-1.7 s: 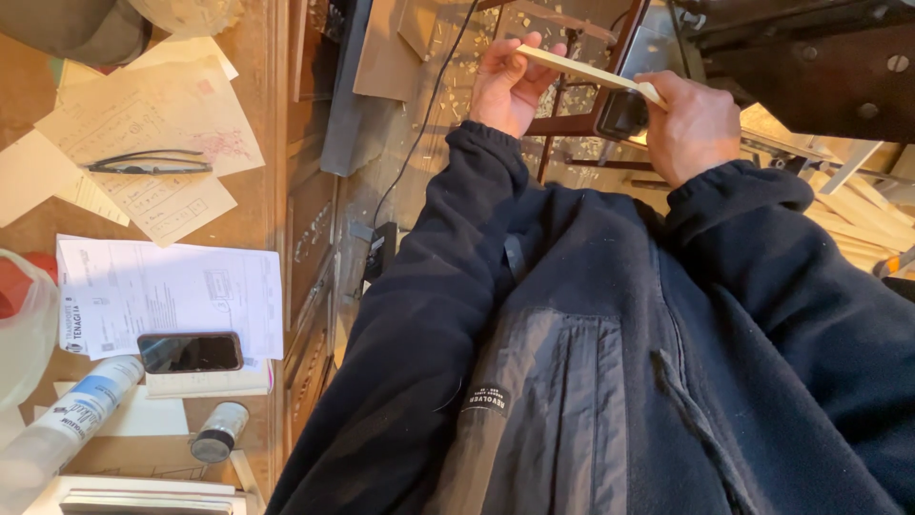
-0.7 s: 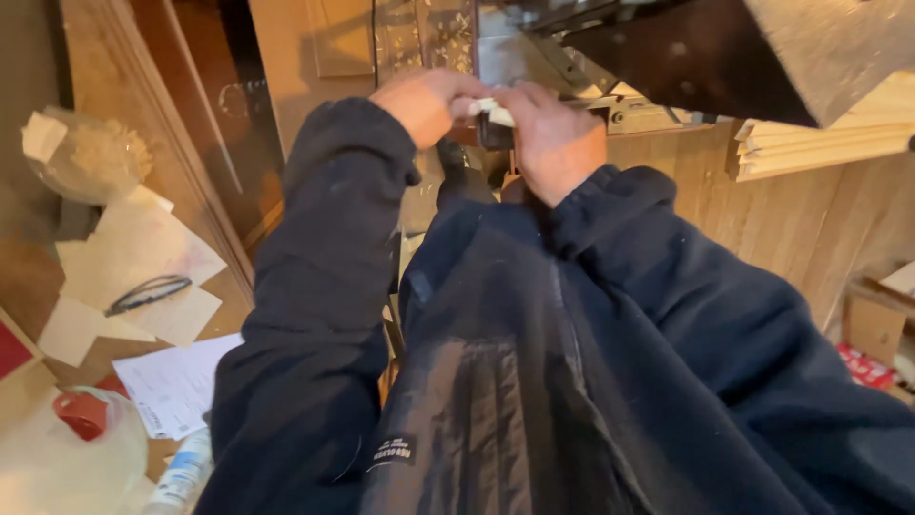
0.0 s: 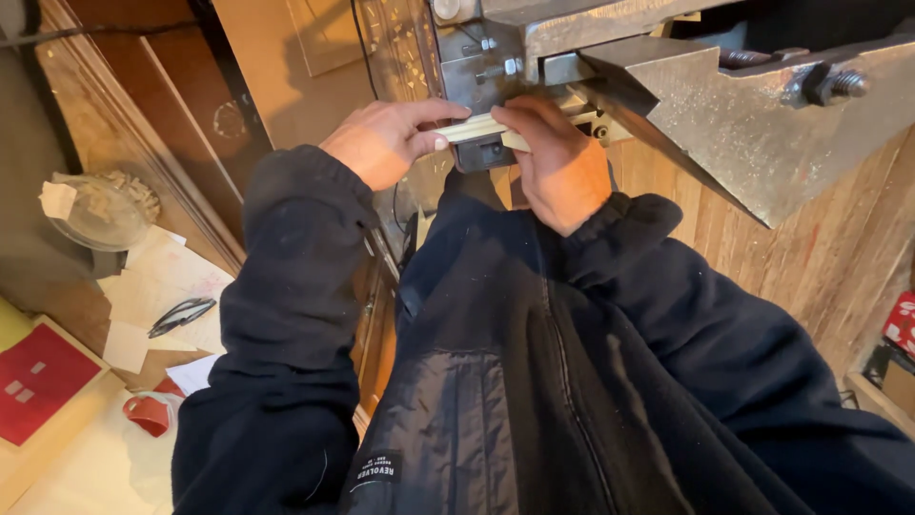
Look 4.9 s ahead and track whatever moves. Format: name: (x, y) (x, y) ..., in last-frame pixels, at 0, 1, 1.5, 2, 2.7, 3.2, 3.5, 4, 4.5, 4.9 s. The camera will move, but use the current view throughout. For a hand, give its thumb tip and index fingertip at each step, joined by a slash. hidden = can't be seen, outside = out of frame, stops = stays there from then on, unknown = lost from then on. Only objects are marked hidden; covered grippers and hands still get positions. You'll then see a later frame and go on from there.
thin pale wooden moulding strip: (475, 127) (474, 125) (473, 125) (448, 131) (478, 124) (479, 126) (484, 121) (478, 125) (484, 121) (489, 120)
short pale wooden piece: (516, 140) (451, 175) (459, 167) (462, 164) (487, 152) (497, 150) (503, 144) (507, 139) stops
left hand: (444, 138)/(460, 109) (440, 136)/(452, 112) (442, 136)/(438, 111) (395, 148)/(407, 133) (434, 139)/(441, 124) (439, 141)/(438, 129) (447, 138)/(440, 131) (446, 141)/(442, 133) (452, 135)/(446, 126) (451, 137)/(448, 128)
right hand: (519, 146)/(500, 108) (482, 177)/(455, 119) (486, 168)/(460, 118) (487, 169)/(459, 117) (508, 161)/(492, 111) (511, 169)/(492, 111) (510, 155)/(499, 104) (516, 120)/(509, 104) (518, 142)/(507, 97) (522, 144)/(508, 96)

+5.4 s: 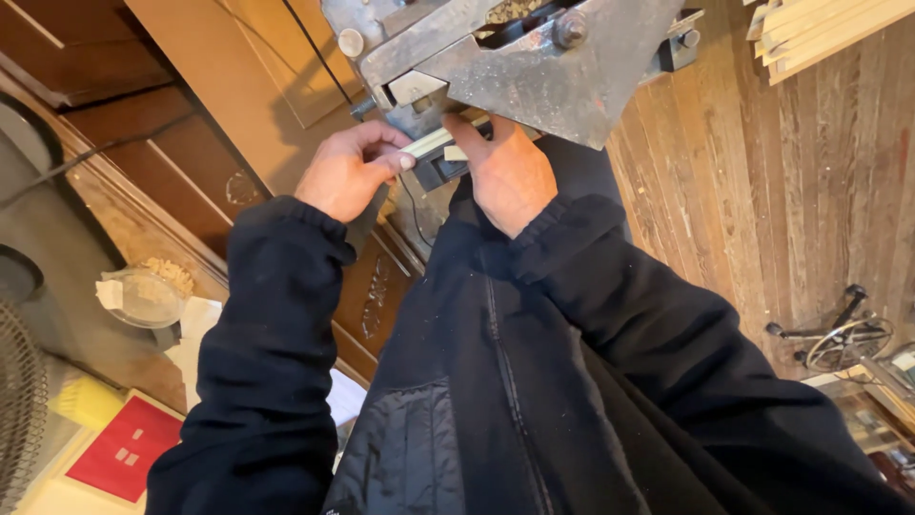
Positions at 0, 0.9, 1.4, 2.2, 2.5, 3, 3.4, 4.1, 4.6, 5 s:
thin pale wooden moulding strip: (439, 137) (435, 141) (434, 141) (425, 148) (429, 142) (424, 141) stops
short pale wooden piece: (456, 153) (455, 156) (447, 158) (431, 165) (451, 141) (431, 155) (430, 156) (439, 158) (428, 157) (430, 155)
left hand: (408, 159)/(406, 150) (404, 170)/(404, 158) (402, 162)/(398, 154) (387, 168)/(384, 158) (383, 175)/(383, 162) (387, 168)/(386, 155) stops
right hand: (473, 157)/(450, 120) (468, 151)/(448, 121) (461, 167)/(440, 131) (445, 172)/(428, 125) (461, 154)/(451, 113) (441, 166)/(432, 120) (441, 166)/(433, 119) (450, 172)/(431, 119) (457, 164)/(423, 122) (458, 163)/(426, 121)

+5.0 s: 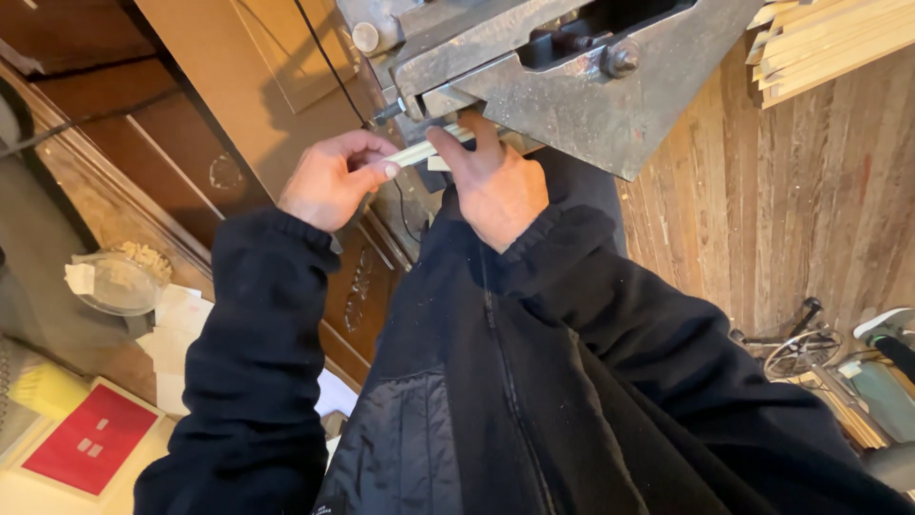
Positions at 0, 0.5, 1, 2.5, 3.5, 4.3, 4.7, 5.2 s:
thin pale wooden moulding strip: (429, 146) (430, 146) (422, 143) (429, 180) (464, 148) stops
short pale wooden piece: (437, 163) (446, 160) (443, 154) (487, 166) (477, 157) stops
left hand: (395, 172)/(395, 161) (403, 169)/(398, 158) (385, 167)/(392, 156) (367, 206)/(361, 192) (422, 168)/(437, 150) (426, 163)/(441, 144) stops
right hand: (464, 172)/(435, 131) (467, 162)/(448, 130) (461, 152)/(439, 120) (489, 170)/(471, 156) (488, 167)/(480, 129) (491, 165)/(478, 124) (494, 158)/(481, 123) (492, 150)/(480, 123)

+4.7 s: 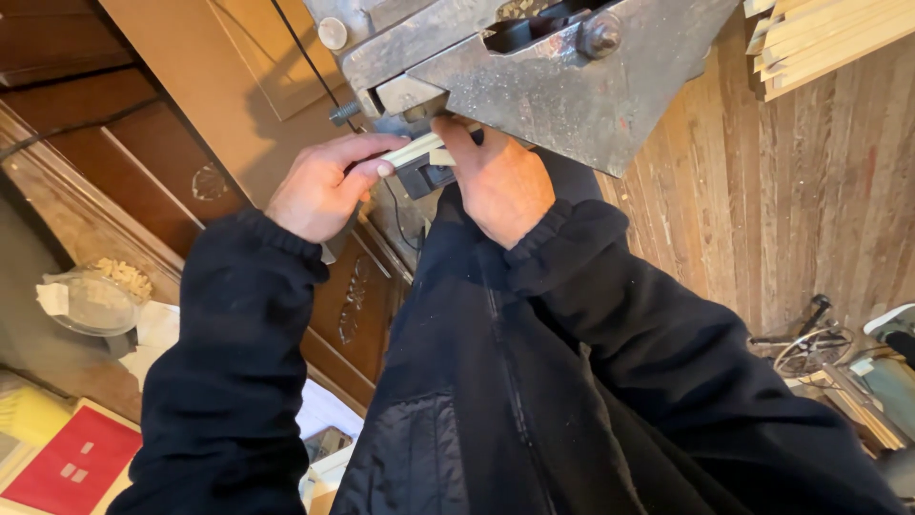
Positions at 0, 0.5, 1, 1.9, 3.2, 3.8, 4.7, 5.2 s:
thin pale wooden moulding strip: (423, 145) (425, 147) (422, 146) (427, 157) (390, 158) (392, 156) (389, 155) (408, 146)
short pale wooden piece: (442, 157) (443, 159) (441, 157) (445, 166) (393, 179) (417, 155) (394, 180) (390, 181)
left hand: (384, 164)/(401, 142) (386, 166)/(405, 144) (386, 165)/(405, 143) (387, 170)/(403, 148) (346, 182)/(364, 161) (346, 180)/(365, 157) (350, 181)/(368, 157) (369, 171)/(387, 149)
right hand: (459, 159)/(442, 121) (453, 150)/(439, 120) (455, 153)/(440, 118) (458, 171)/(445, 132) (413, 190)/(400, 138) (427, 171)/(419, 122) (418, 189)/(391, 141) (417, 190)/(390, 138)

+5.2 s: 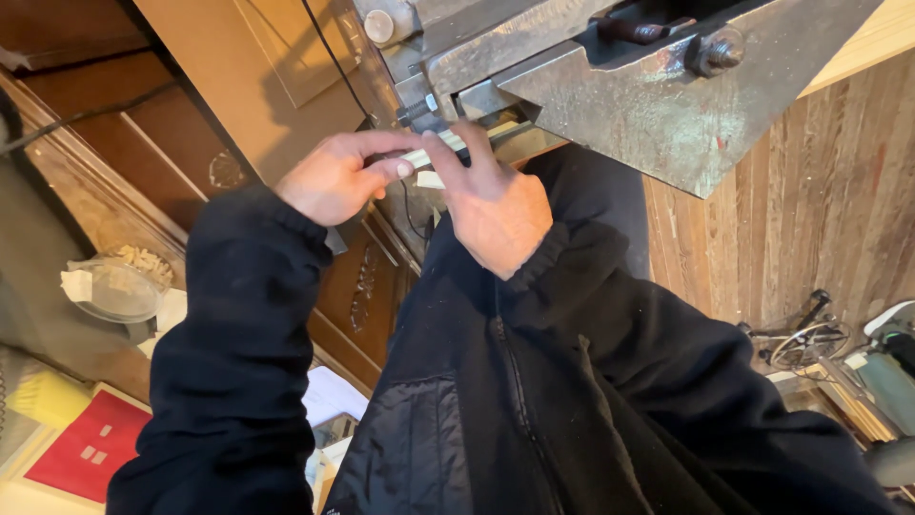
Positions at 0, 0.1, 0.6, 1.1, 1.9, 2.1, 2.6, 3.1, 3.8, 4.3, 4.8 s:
thin pale wooden moulding strip: (446, 143) (446, 144) (433, 150) (429, 149) (434, 152) (415, 174) (443, 172) (442, 166) (468, 147) stops
short pale wooden piece: (429, 179) (429, 180) (432, 174) (427, 173) (455, 166) (472, 168) (497, 174) (491, 178) (467, 169) stops
left hand: (403, 168)/(421, 145) (405, 170)/(423, 143) (404, 170)/(425, 144) (397, 164)/(418, 140) (379, 179)/(392, 138) (372, 227)/(346, 170) (405, 185)/(391, 180) (405, 167)/(392, 165) (437, 166)/(459, 143) (435, 164)/(456, 121) (428, 168)/(437, 137)
right hand: (455, 189)/(432, 135) (457, 189)/(433, 136) (448, 184)/(443, 133) (454, 176)/(442, 130) (472, 178)/(451, 135) (483, 174)/(463, 148) (494, 179)/(487, 165) (491, 183)/(483, 170) (484, 177)/(470, 139) stops

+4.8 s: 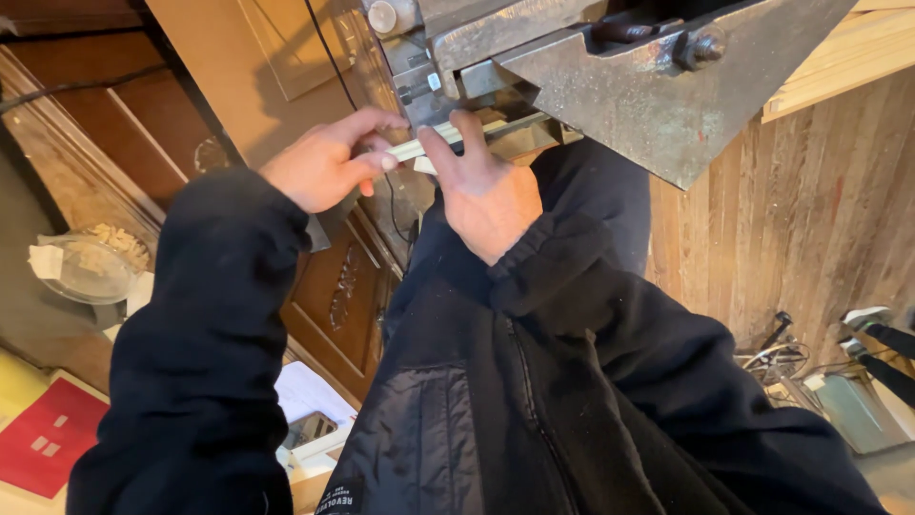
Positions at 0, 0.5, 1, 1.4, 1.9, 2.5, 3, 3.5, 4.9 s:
thin pale wooden moulding strip: (436, 137) (447, 136) (419, 149) (413, 147) (427, 144) (443, 134) (439, 132) (441, 133) (449, 128)
short pale wooden piece: (425, 164) (423, 166) (421, 164) (421, 160) (441, 155) (457, 144) stops
left hand: (391, 162)/(403, 132) (396, 162)/(441, 127) (366, 176)/(392, 155) (372, 175)/(390, 151) (396, 163)/(410, 139) (414, 154)/(428, 131) (409, 150)/(423, 131) stops
right hand: (449, 174)/(427, 131) (451, 174)/(436, 128) (449, 168)/(435, 134) (448, 168)/(421, 123) (469, 162)/(440, 116) (484, 152)/(462, 106) (482, 152)/(458, 100) stops

